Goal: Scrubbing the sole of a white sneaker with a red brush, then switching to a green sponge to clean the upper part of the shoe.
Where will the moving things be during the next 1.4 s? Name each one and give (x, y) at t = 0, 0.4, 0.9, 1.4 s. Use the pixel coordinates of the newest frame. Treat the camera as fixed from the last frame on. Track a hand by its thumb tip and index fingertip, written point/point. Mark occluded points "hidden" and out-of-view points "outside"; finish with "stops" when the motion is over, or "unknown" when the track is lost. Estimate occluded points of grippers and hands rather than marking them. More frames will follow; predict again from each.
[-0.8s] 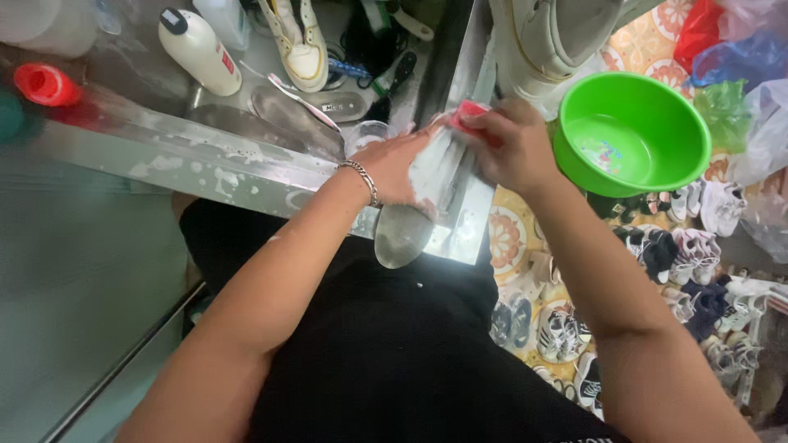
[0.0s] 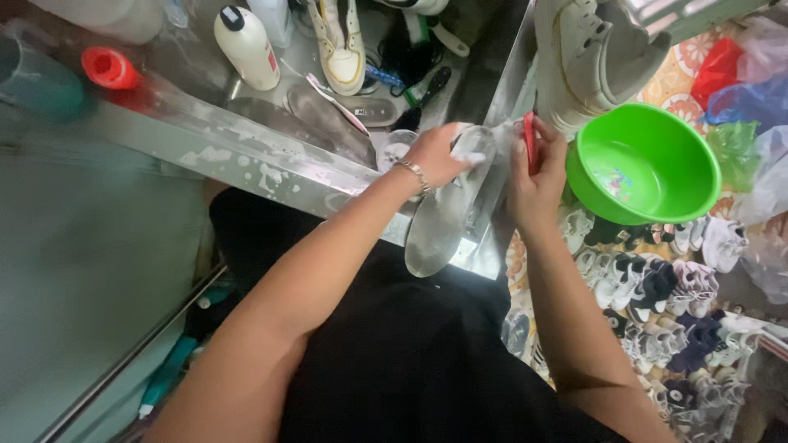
gray soapy insole: (448, 202) (372, 146) (282, 191) (303, 175)
red scrub brush: (531, 141) (515, 155) (466, 141) (425, 130)
left hand: (480, 164)/(473, 128) (340, 126)/(321, 98) (263, 239)/(252, 173) (323, 205)/(299, 150)
right hand: (521, 146)/(536, 124) (498, 166)/(517, 132) (378, 185)/(388, 175) (430, 154)/(420, 124)

